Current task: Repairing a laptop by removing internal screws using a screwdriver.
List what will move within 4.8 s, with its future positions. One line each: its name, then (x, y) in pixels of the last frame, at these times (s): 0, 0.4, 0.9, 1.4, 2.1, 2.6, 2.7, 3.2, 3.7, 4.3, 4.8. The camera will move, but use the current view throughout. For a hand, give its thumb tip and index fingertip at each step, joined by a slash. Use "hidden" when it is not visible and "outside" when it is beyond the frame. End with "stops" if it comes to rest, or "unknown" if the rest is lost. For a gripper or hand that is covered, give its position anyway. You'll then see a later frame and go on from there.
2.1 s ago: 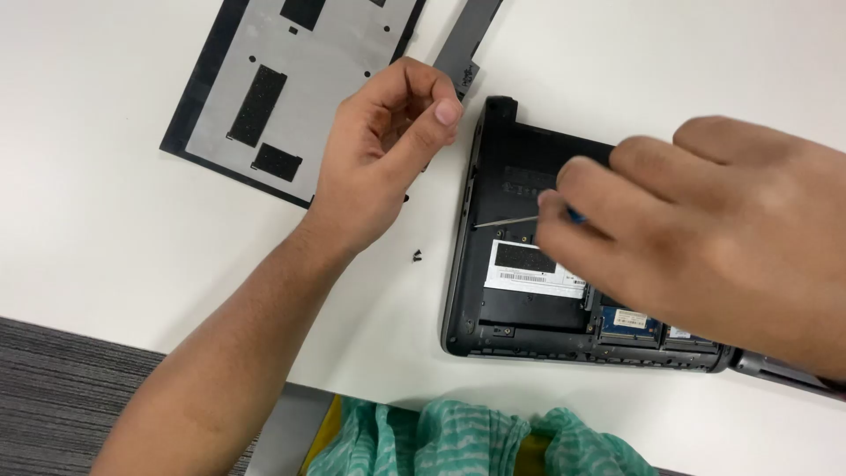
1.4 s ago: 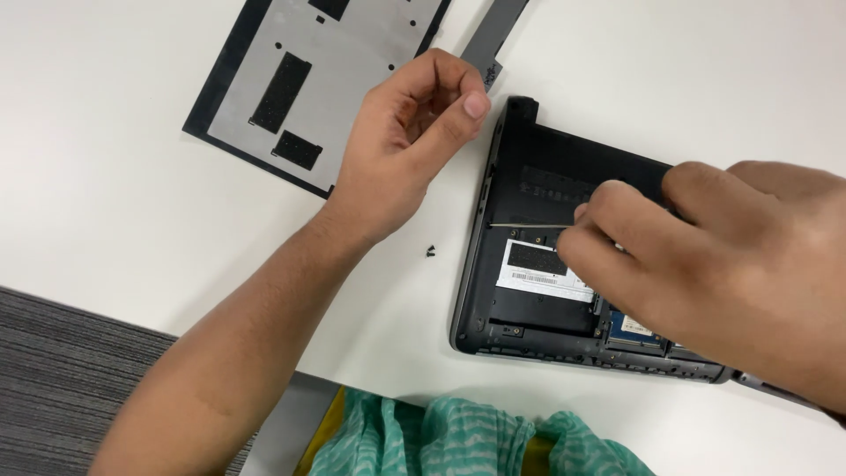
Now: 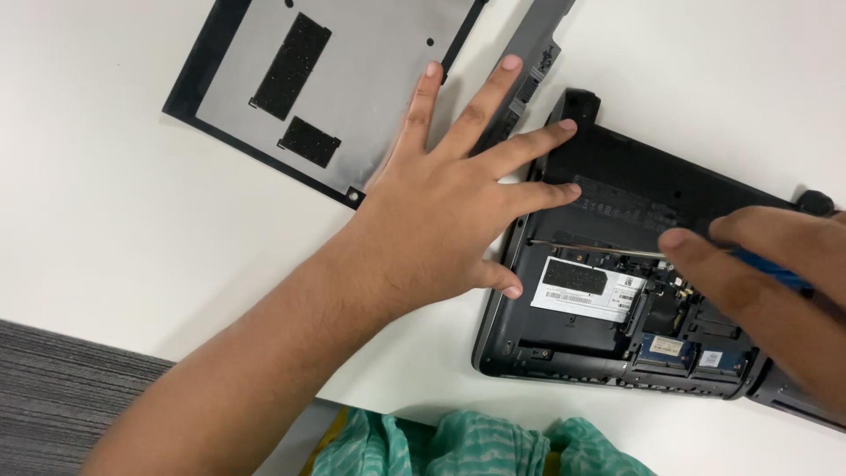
blue-handled screwdriver: (701, 258) (708, 265) (688, 268) (809, 230) (680, 329) (677, 313) (673, 312) (667, 300) (644, 275) (678, 286) (669, 281)
left hand: (510, 303)/(564, 203) (512, 297)/(562, 199) (519, 301)/(569, 205) (525, 304)/(577, 205) (535, 314)/(575, 215) (527, 305)/(569, 209) (526, 305)/(568, 209) (526, 308)/(570, 211) (535, 315)/(574, 213) stops
right hand: (701, 336)/(669, 253) (716, 331)/(680, 272) (689, 337)/(668, 254) (740, 307)/(742, 301) (714, 361)/(694, 352) (717, 356)/(694, 356) (722, 350)/(697, 355) (674, 398)/(634, 316) (688, 349)/(670, 303) (711, 335)/(710, 315) (694, 318)/(726, 299)

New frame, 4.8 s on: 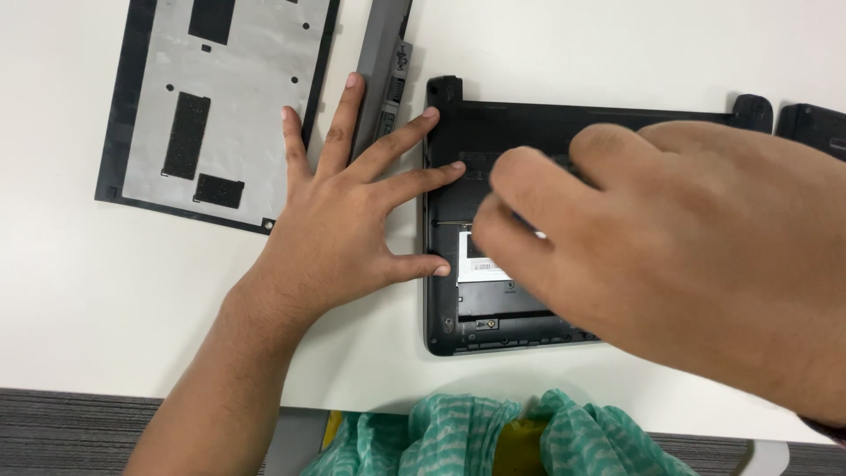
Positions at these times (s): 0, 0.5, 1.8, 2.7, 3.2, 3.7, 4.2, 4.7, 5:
blue-handled screwdriver: (509, 222) (508, 219) (534, 210) (560, 200) (591, 196) (673, 199) (577, 280) stops
left hand: (445, 289)/(451, 182) (444, 288)/(453, 182) (445, 286)/(450, 179) (433, 286)/(442, 185) (433, 288)/(443, 184) (422, 254)/(431, 160) (431, 245)/(431, 140) stops
right hand: (539, 252)/(563, 225) (562, 230)/(539, 202) (560, 241)/(515, 198) (606, 258)/(558, 196) (636, 237)/(575, 229) (664, 239)/(656, 211) (590, 293)/(570, 262) (586, 295)/(560, 264) (583, 298)/(559, 264)

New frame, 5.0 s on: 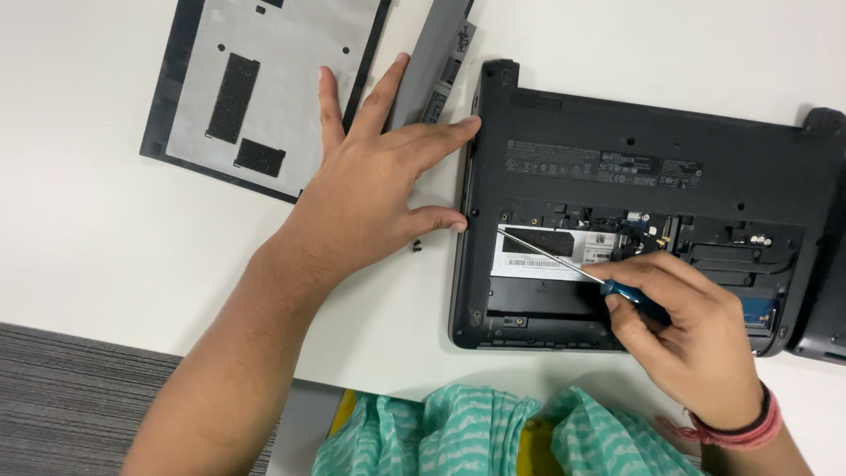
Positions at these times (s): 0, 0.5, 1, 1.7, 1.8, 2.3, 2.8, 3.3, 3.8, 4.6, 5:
blue-handled screwdriver: (607, 284) (658, 309) (676, 309) (629, 327) (624, 330) (602, 335) (488, 342) (518, 295) (514, 292) (500, 310) (504, 297)
left hand: (464, 238)/(475, 127) (472, 293)/(490, 138) (472, 288)/(482, 132) (469, 275)/(489, 153) (468, 273)/(488, 152) (473, 269)/(490, 148) (463, 280)/(501, 265) (521, 330)/(538, 287) (515, 335)/(534, 277) (506, 349)/(527, 296) (524, 339)/(497, 283)
right hand: (618, 303)/(597, 266) (670, 330)/(677, 297) (697, 354)/(701, 342) (674, 383)/(658, 352) (673, 389)/(651, 355) (659, 391)/(628, 369) (484, 426)/(481, 418) (534, 367)/(528, 315) (567, 357)/(539, 313) (579, 408)/(541, 356) (562, 398)/(497, 346)

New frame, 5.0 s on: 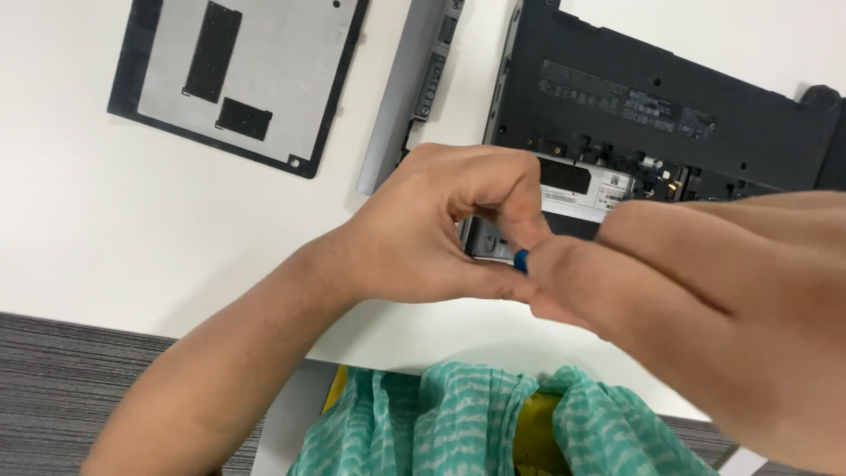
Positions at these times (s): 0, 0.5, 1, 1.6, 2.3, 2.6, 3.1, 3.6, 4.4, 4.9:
blue-handled screwdriver: (522, 260) (528, 272) (534, 267) (527, 281) (539, 269) (550, 272) (553, 286) (559, 282) (593, 271) (585, 278)
left hand: (542, 304)/(514, 246) (531, 294)/(522, 250) (533, 296)/(558, 244) (531, 314)/(526, 237) (531, 294)/(542, 219) (540, 294)/(506, 215) (471, 228)/(477, 137) (438, 284)/(506, 161) (429, 252)/(490, 146) (443, 206)/(481, 153)
right hand: (583, 362)/(515, 310) (587, 379)/(540, 318) (605, 360)/(571, 290) (569, 370)/(532, 287) (606, 333)/(598, 295) (593, 325)/(603, 255) (614, 389)/(568, 324) (618, 366)/(588, 310) (636, 327)/(630, 269) (624, 326)/(589, 280)

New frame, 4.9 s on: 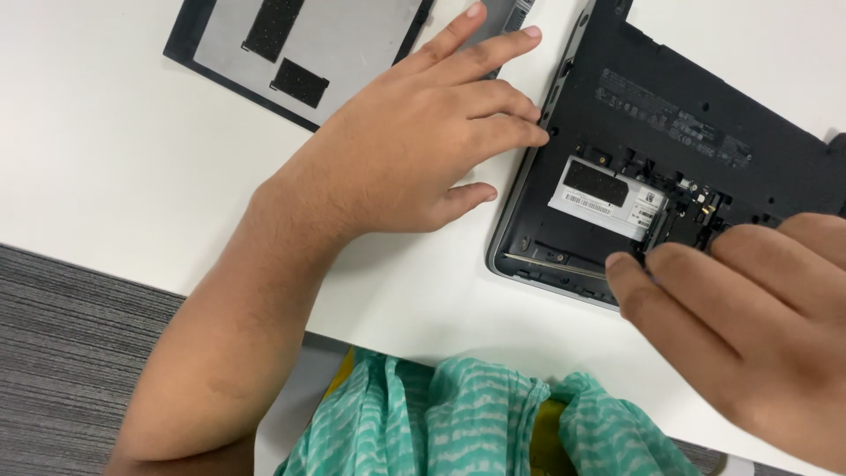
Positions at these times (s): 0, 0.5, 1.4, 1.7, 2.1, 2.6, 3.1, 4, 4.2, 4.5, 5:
blue-handled screwdriver: (621, 279) (617, 281) (610, 288) (604, 282) (598, 303) (590, 297) (606, 281) hidden hidden hidden (594, 253)
long gray laptop battery: (504, 13) (498, 19) (487, 5) outside outside outside outside stops
left hand: (486, 193)/(537, 143) (454, 175)/(505, 116) (426, 95)/(456, 72) (445, 105)/(463, 83) (450, 113)/(474, 85) (453, 113)/(472, 91) (507, 292)/(545, 210) (531, 293)/(553, 215) (548, 286)/(576, 224) (561, 263)/(583, 241) (633, 295)/(609, 232)
right hand: (657, 330)/(627, 281) (635, 334)/(646, 288) (642, 351)/(615, 313) (644, 362)/(619, 302) (612, 381)/(582, 291) (634, 353)/(619, 315) (662, 352)/(632, 304) (645, 302)/(611, 248) (658, 332)/(621, 306) (653, 332)/(600, 308) (670, 308)/(641, 237)

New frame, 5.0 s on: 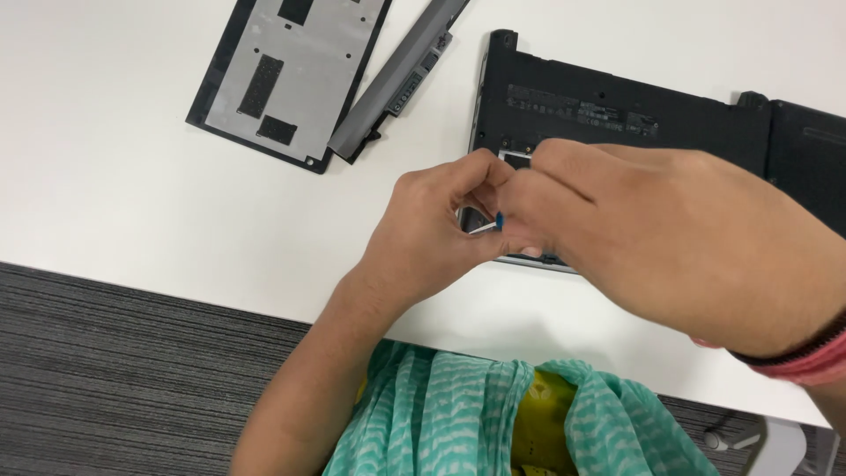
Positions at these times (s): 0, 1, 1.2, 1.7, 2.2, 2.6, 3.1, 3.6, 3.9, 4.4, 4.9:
blue-handled screwdriver: (500, 222) (530, 207) (512, 215) (502, 219) (510, 214) (515, 219) (512, 204) (513, 213) (518, 203) (524, 201) (512, 212)
left hand: (538, 248)/(509, 204) (512, 232)/(516, 200) (532, 228)/(513, 192) (521, 236)/(483, 204) (485, 259)/(485, 199) (485, 252)/(487, 196) stops
right hand: (570, 250)/(532, 201) (539, 239)/(501, 210) (532, 224)/(526, 192) (513, 231)/(511, 197) (545, 203)/(532, 169) (564, 227)/(560, 182) (557, 209)/(561, 183) (592, 212)/(584, 197) (565, 204)/(578, 182) (580, 180)/(560, 169) (571, 212)/(591, 192)

